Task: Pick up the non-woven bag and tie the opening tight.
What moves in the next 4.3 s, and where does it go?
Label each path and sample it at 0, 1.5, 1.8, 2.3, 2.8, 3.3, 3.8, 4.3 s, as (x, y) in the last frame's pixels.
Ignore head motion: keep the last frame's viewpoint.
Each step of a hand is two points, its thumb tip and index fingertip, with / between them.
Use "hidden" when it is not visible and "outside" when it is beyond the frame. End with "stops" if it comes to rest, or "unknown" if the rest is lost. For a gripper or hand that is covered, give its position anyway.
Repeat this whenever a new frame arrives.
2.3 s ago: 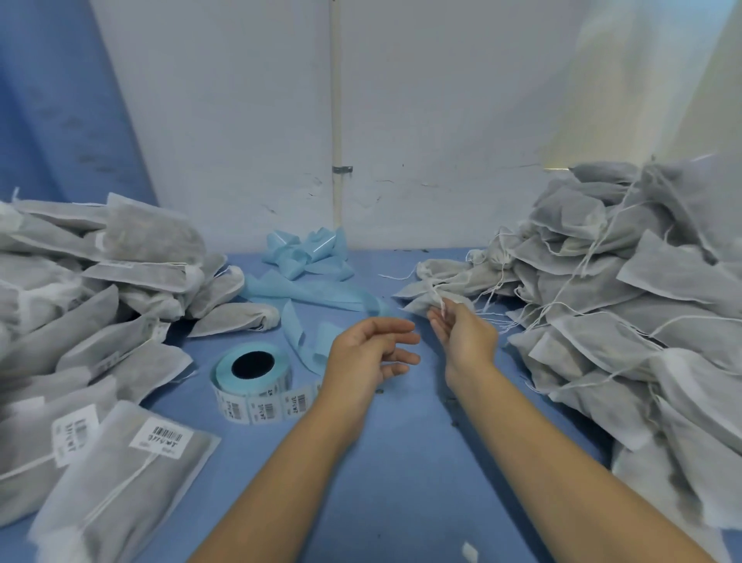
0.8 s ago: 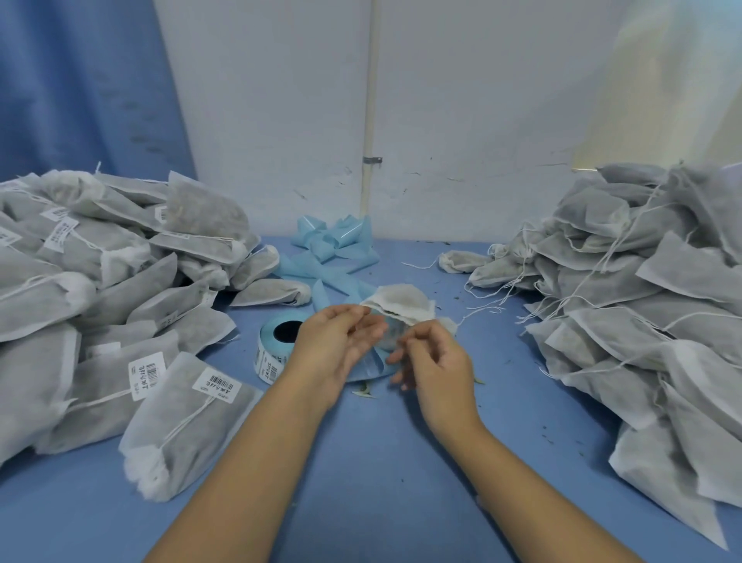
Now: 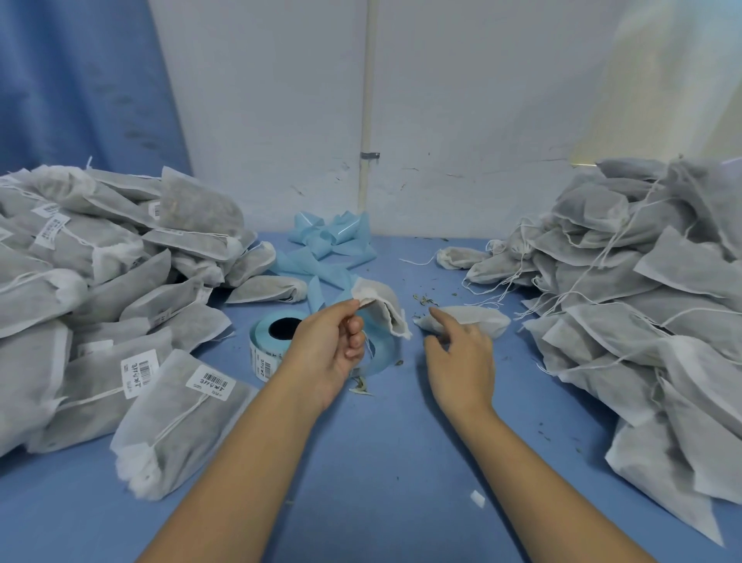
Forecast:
white non-woven drawstring bag: (380, 305) (408, 302) (412, 302) (406, 307) (409, 305) (404, 291) (388, 292) (392, 306)
left hand: (359, 306)/(360, 310) (356, 315)/(354, 301) (352, 315)/(354, 300) (395, 326)/(396, 314) (377, 326)/(384, 332) (394, 315)/(390, 322) (390, 315)/(390, 321) (389, 317)/(385, 327)
right hand: (435, 338)/(427, 309) (414, 314)/(413, 313) (416, 315)/(414, 314) (396, 326)/(393, 324) (405, 319)/(401, 315) (411, 321)/(412, 335) (415, 327)/(405, 280) (413, 305)/(405, 292)

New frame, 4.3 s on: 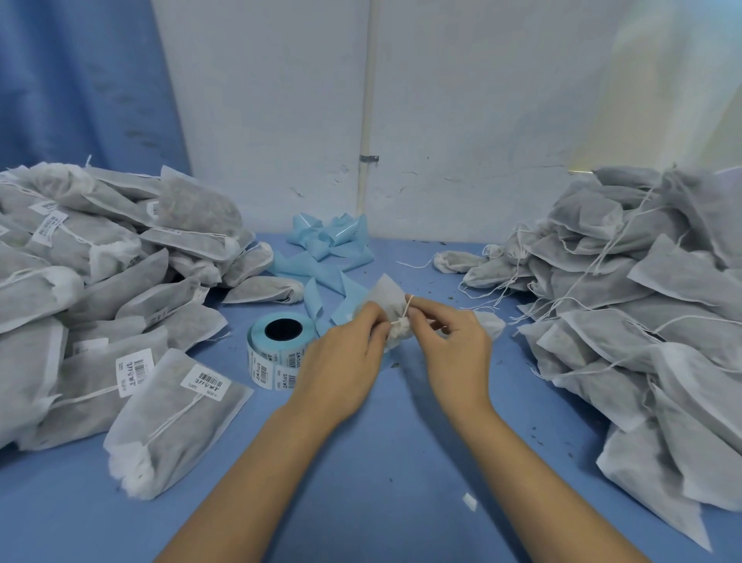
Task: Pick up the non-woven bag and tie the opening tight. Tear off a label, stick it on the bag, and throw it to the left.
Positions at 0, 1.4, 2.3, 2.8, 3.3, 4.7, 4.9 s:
white non-woven drawstring bag: (388, 309) (377, 304) (342, 309) (360, 305) (369, 307) (351, 372) (355, 383)
left hand: (385, 320)/(381, 330) (380, 312)/(387, 321) (317, 290)/(320, 267) (326, 289)/(340, 274) (350, 281)/(342, 265) (333, 332)/(348, 337) (338, 353)/(333, 364)
right hand: (409, 308)/(402, 295) (410, 307)/(410, 304) (388, 324)/(403, 325) (375, 325)/(386, 329) (382, 326)/(384, 325) (405, 338)/(402, 337) (409, 335)/(407, 322)

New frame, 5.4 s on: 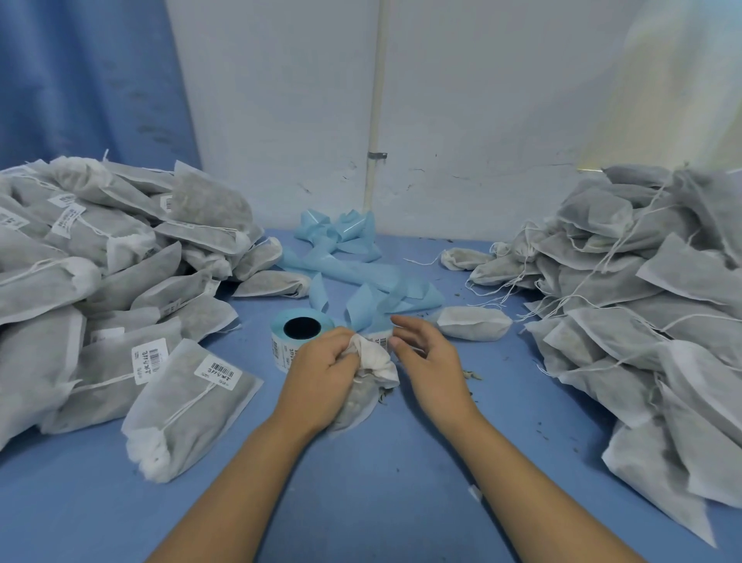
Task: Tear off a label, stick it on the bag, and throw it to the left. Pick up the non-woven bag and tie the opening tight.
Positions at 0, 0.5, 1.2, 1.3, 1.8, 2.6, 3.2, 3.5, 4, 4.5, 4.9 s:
white non-woven drawstring bag: (364, 377) (360, 374) (362, 335) (360, 333) (364, 325) (386, 325) (389, 322) (386, 321) (146, 189) stops
white non-woven drawstring bag: (472, 323) (472, 323) (472, 323) (472, 323) (472, 323) (472, 323) (472, 323) (472, 323) (472, 323) (479, 322) (431, 278)
roll of barcode labels on blue backing: (298, 338) (298, 338) (298, 338) (298, 338) (298, 338) (310, 321) (306, 331) stops
white barcode label: hidden (411, 329) (375, 361) (370, 364) (381, 352) (394, 343) (393, 336) (392, 329) hidden hidden hidden
left hand: (355, 358)/(361, 363) (345, 352)/(358, 362) (356, 337)/(347, 288) (358, 338)/(350, 294) (366, 321)/(365, 301) (325, 342)/(313, 334) (385, 320)/(378, 328) (379, 316)/(376, 333) (329, 275)/(305, 251) (365, 316)/(386, 309) (376, 319)/(360, 279)
right hand: (391, 340)/(388, 318) (428, 323)/(421, 317) (391, 349)/(389, 308) (385, 351)/(373, 311) (364, 339)/(373, 329) (387, 325)/(390, 331) (394, 313)/(393, 332) (401, 311)/(393, 323) (436, 330)/(448, 295) (465, 328)/(453, 332) (417, 308)/(417, 286)

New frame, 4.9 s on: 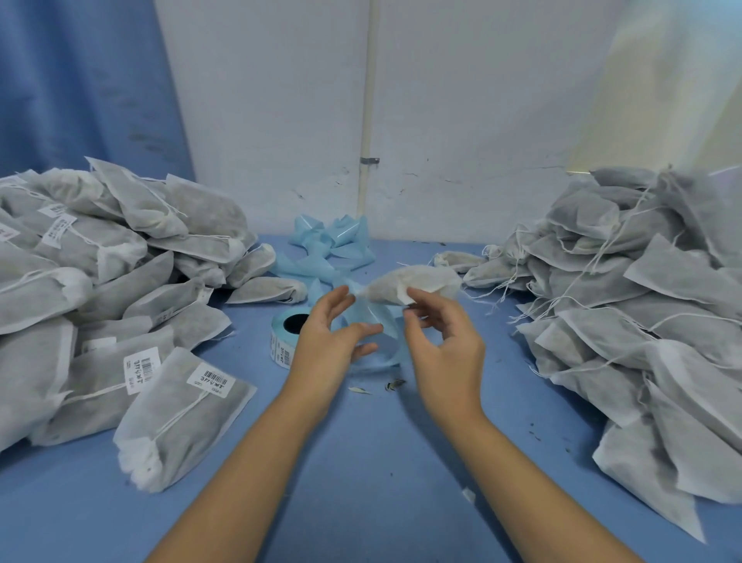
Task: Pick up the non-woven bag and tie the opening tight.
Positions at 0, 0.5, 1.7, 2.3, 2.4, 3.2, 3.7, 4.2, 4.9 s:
white non-woven drawstring bag: (413, 286) (380, 305) (397, 310) (393, 311) (401, 309) (414, 315) (388, 308) (403, 322) (403, 330)
left hand: (368, 323)/(352, 284) (365, 313)/(369, 289) (378, 343)/(392, 330) (383, 366)/(394, 329) (387, 366)/(399, 328) (373, 342)/(372, 348) (380, 345)/(388, 332) (385, 346)/(391, 337) (370, 328)/(378, 336)
right hand: (409, 312)/(408, 290) (396, 339)/(407, 279) (398, 329)/(379, 337) (388, 342)/(384, 342) (395, 338)/(391, 338) (420, 332)/(421, 348) (408, 362)/(400, 322) (409, 338)/(392, 319) (388, 339)/(386, 333)

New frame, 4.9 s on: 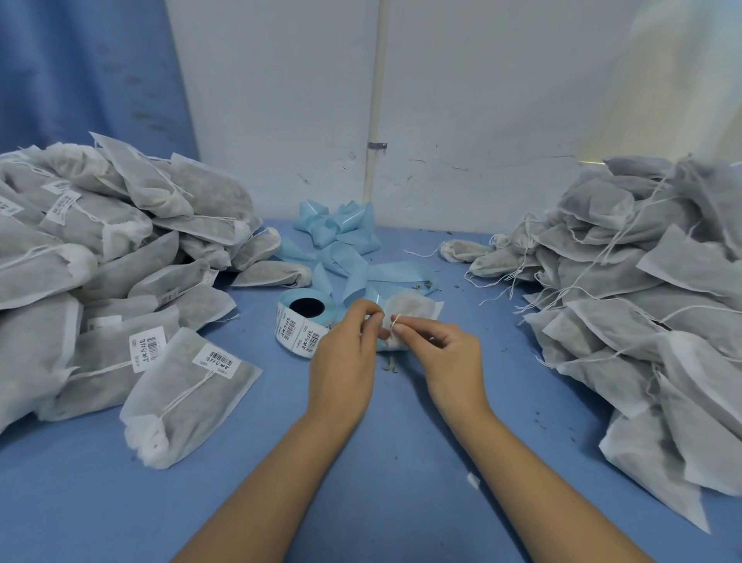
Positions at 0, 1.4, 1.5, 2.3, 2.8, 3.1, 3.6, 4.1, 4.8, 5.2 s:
white non-woven drawstring bag: (412, 315) (405, 310) (405, 310) (403, 319) (387, 294) (386, 293) (389, 296) (352, 282) (368, 328) (374, 367)
left hand: (377, 313)/(384, 321) (393, 322)/(402, 326) (394, 323)/(402, 327) (373, 333)/(394, 315) (352, 287)/(366, 277) (340, 281)/(355, 253) (390, 298)/(350, 259) (353, 275)/(328, 264) (361, 320)/(369, 304) (351, 337)/(344, 342)
right hand: (395, 324)/(393, 318) (415, 318)/(414, 318) (420, 315)/(418, 315) (427, 314)/(423, 310) (411, 312)/(424, 311) (403, 311)/(417, 312) (401, 312)/(412, 316) (386, 355)/(382, 323) (406, 347)/(392, 325) (392, 338)/(389, 341)

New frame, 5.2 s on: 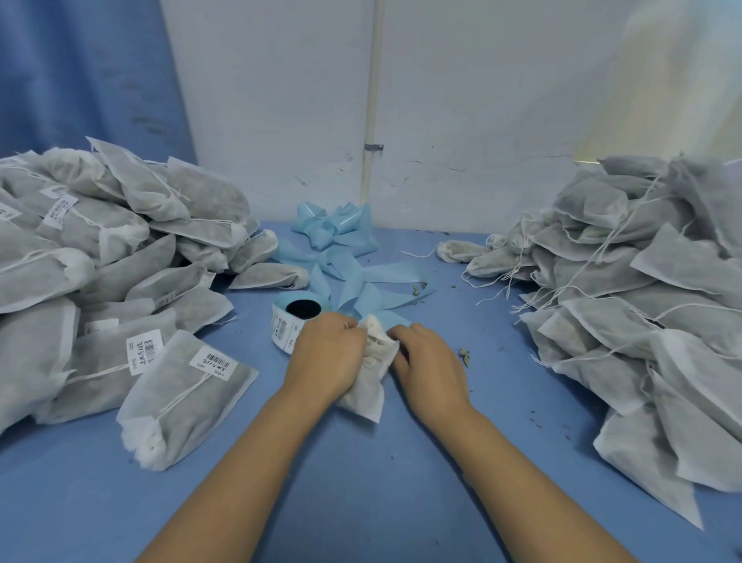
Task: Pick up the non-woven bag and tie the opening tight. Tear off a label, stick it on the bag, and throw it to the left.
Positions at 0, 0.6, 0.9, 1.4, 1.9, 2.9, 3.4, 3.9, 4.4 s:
white non-woven drawstring bag: (370, 368) (368, 384) (372, 386) (367, 384) (363, 373) (370, 341) (360, 333) (368, 330) (394, 305)
white barcode label: hidden hidden hidden hidden (395, 334) (395, 348) (371, 362) (375, 358) (400, 325)
left hand: (347, 338)/(340, 343) (365, 347)/(370, 354) (365, 362)/(384, 355) (359, 367)/(369, 358) (352, 354)/(351, 358) (369, 337)/(363, 298) (364, 332)/(359, 298) (370, 323)/(359, 294) (386, 311)/(388, 332)
right hand: (388, 339)/(386, 342) (411, 340)/(429, 289) (412, 331)/(434, 294) (396, 338)/(399, 304) (406, 325)/(406, 311) (409, 339)/(417, 307) (364, 352)/(377, 308) (353, 352)/(402, 302) (389, 306)/(383, 321)

